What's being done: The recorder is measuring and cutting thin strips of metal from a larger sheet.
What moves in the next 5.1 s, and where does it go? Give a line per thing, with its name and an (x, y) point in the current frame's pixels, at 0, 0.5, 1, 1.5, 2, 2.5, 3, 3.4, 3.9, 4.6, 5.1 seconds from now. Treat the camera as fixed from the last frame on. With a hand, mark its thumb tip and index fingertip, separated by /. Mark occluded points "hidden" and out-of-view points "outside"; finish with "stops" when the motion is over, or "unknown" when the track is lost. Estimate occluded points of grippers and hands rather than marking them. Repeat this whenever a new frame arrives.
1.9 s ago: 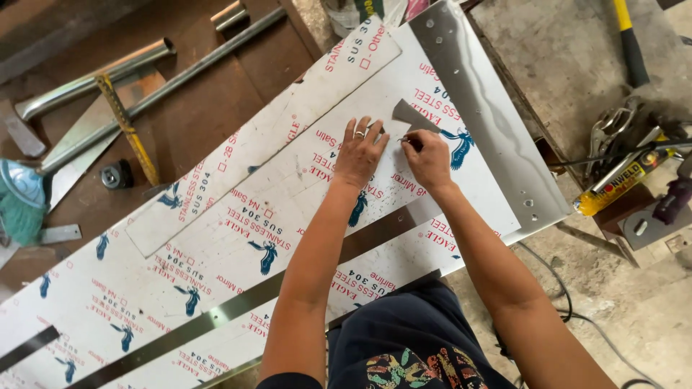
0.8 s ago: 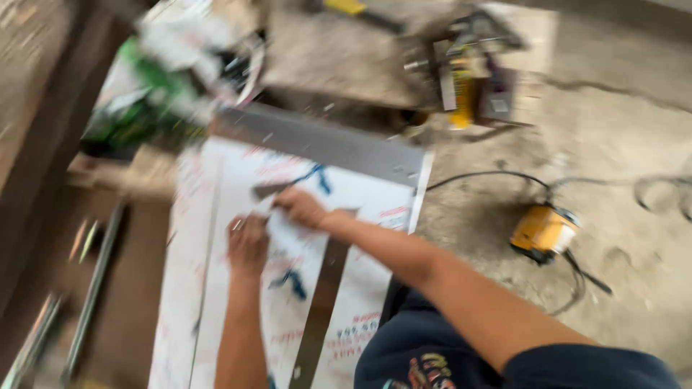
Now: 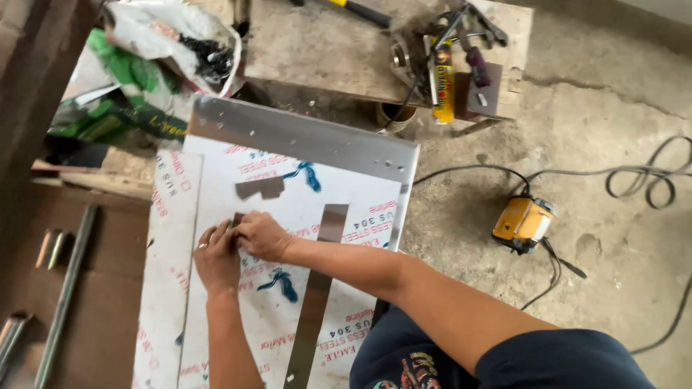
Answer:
black-backed strip of protective film: (237, 224) (207, 316) outside outside outside outside outside outside outside outside outside
left hand: (236, 236)/(237, 224) (204, 327)/(204, 322) outside outside outside outside outside outside outside outside outside
right hand: (240, 237)/(241, 235) (213, 334)/(208, 333) outside outside outside outside outside outside outside outside outside

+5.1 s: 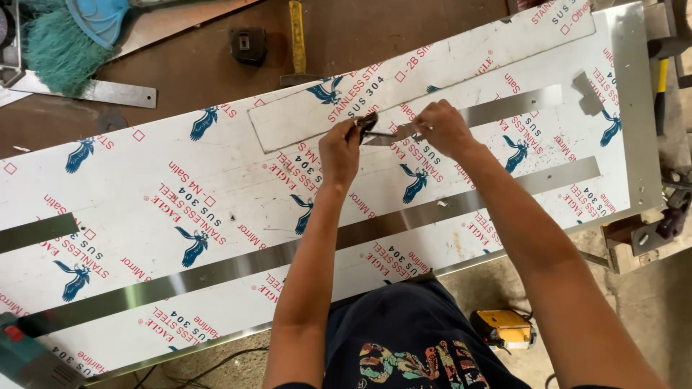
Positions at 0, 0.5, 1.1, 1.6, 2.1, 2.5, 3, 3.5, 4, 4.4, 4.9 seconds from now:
black-backed strip of protective film: (365, 128) (403, 153) (413, 150) (410, 147) (415, 147) (411, 156) (419, 151) (382, 144) (342, 141) (313, 179) (335, 168)
left hand: (359, 128)/(359, 120) (408, 148)/(399, 132) (419, 143)/(411, 122) (413, 138)/(403, 124) (411, 127)/(408, 120) (404, 136)/(396, 120) (413, 130)/(412, 127) (388, 128)/(385, 129) (345, 134)/(343, 133) (309, 170)/(308, 163) (338, 156)/(339, 151)
right hand: (416, 127)/(415, 122) (424, 128)/(420, 119) (423, 132)/(423, 126) (422, 122)/(425, 122) (426, 124)/(421, 120) (418, 122)/(421, 121) (421, 134)/(422, 122) (417, 136)/(417, 129) (388, 122)/(391, 123) (378, 131)/(385, 122) (375, 136)/(377, 132)

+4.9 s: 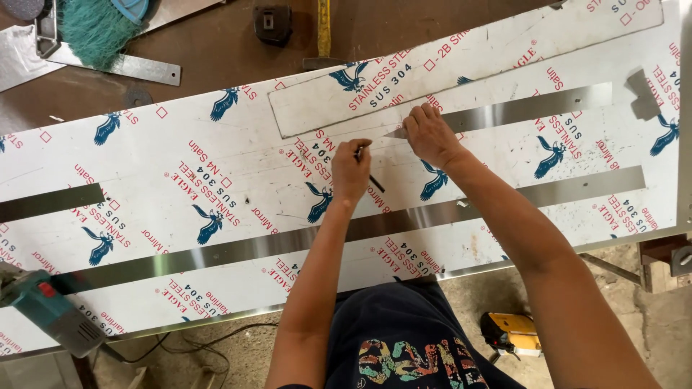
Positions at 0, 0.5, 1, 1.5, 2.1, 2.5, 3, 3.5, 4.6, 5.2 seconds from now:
black-backed strip of protective film: (362, 160) (373, 154) (385, 149) (386, 151) (387, 154) (381, 153) (371, 150) (356, 167) (258, 198) (260, 151)
left hand: (366, 148)/(367, 142) (401, 129)/(399, 129) (388, 122)/(384, 122) (399, 127)/(393, 127) (386, 129)/(380, 131) (378, 131)/(373, 133) (370, 128)/(366, 132) (353, 144)/(352, 149) (252, 206)/(262, 203) (268, 167)/(267, 149)
right hand: (407, 128)/(409, 124) (415, 130)/(417, 124) (414, 131)/(413, 128) (415, 122)/(420, 118) (412, 125)/(419, 122) (437, 100)/(442, 98) (423, 116)/(426, 114) (410, 140)/(409, 126) (279, 231)/(272, 223) (290, 159)/(292, 158)

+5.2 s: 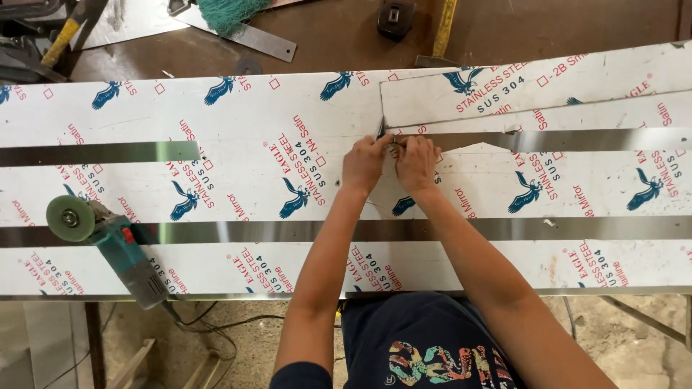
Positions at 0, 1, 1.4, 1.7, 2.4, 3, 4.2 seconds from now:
black-backed strip of protective film: (382, 132) (319, 153) (305, 159) (246, 173) (160, 221) (302, 208) (567, 156)
left hand: (384, 149)/(389, 131) (328, 154)/(325, 139) (309, 160)/(308, 159) (238, 173)/(237, 173) (132, 222)/(113, 229) (280, 190)/(288, 183) (514, 137)/(518, 124)
right hand: (399, 147)/(401, 146) (349, 146)/(356, 145) (309, 157)/(316, 155) (322, 157)/(325, 146) (196, 139)/(194, 135) (297, 205)/(294, 187) (563, 152)/(559, 145)

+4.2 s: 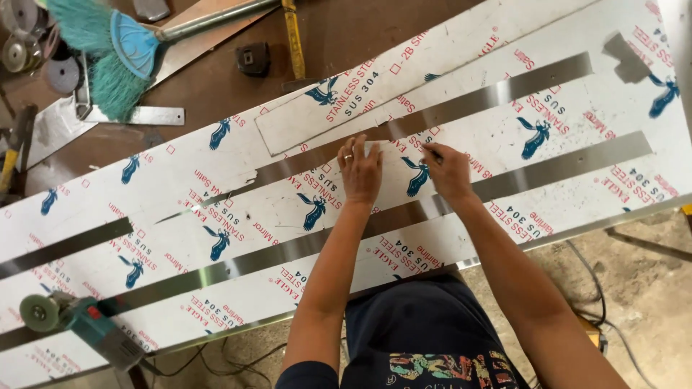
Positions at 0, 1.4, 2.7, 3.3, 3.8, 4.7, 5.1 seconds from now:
black-backed strip of protective film: (434, 155) (396, 134) (563, 154) (452, 167) (378, 204) (350, 202) (218, 196)
left hand: (380, 153)/(376, 141) (310, 175)/(295, 160) (485, 203)/(460, 183) (295, 231)/(271, 228) (256, 169)/(257, 169) (205, 169)/(209, 171) (162, 188)/(164, 186)
right hand: (426, 153)/(425, 145) (399, 108)/(397, 124) (551, 151)/(553, 148) (439, 166)/(442, 162) (364, 198)/(368, 196) (339, 198)/(342, 197) (206, 181)/(207, 184)

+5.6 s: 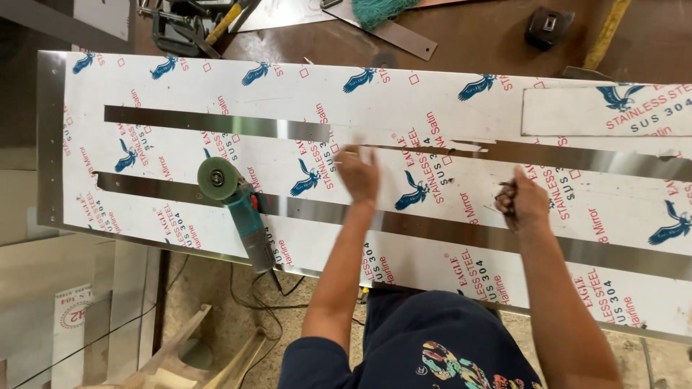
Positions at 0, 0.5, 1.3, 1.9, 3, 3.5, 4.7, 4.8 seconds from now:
black-backed strip of protective film: (507, 199) (515, 210) (522, 207) (521, 210) (521, 210) (516, 206) (358, 93) (368, 77)
left hand: (373, 148)/(360, 142) (398, 146)/(391, 139) (484, 156)/(490, 140) (478, 150)/(475, 147) (476, 140)/(473, 138) (426, 104)/(430, 107) (320, 91)/(325, 85) (317, 98)/(316, 95)
right hand: (520, 168)/(517, 186) (524, 181)/(522, 198) (528, 183)/(522, 198) (528, 182)/(521, 200) (527, 181)/(521, 199) (521, 177)/(520, 197) (369, 91)/(364, 90) (371, 75)/(367, 75)

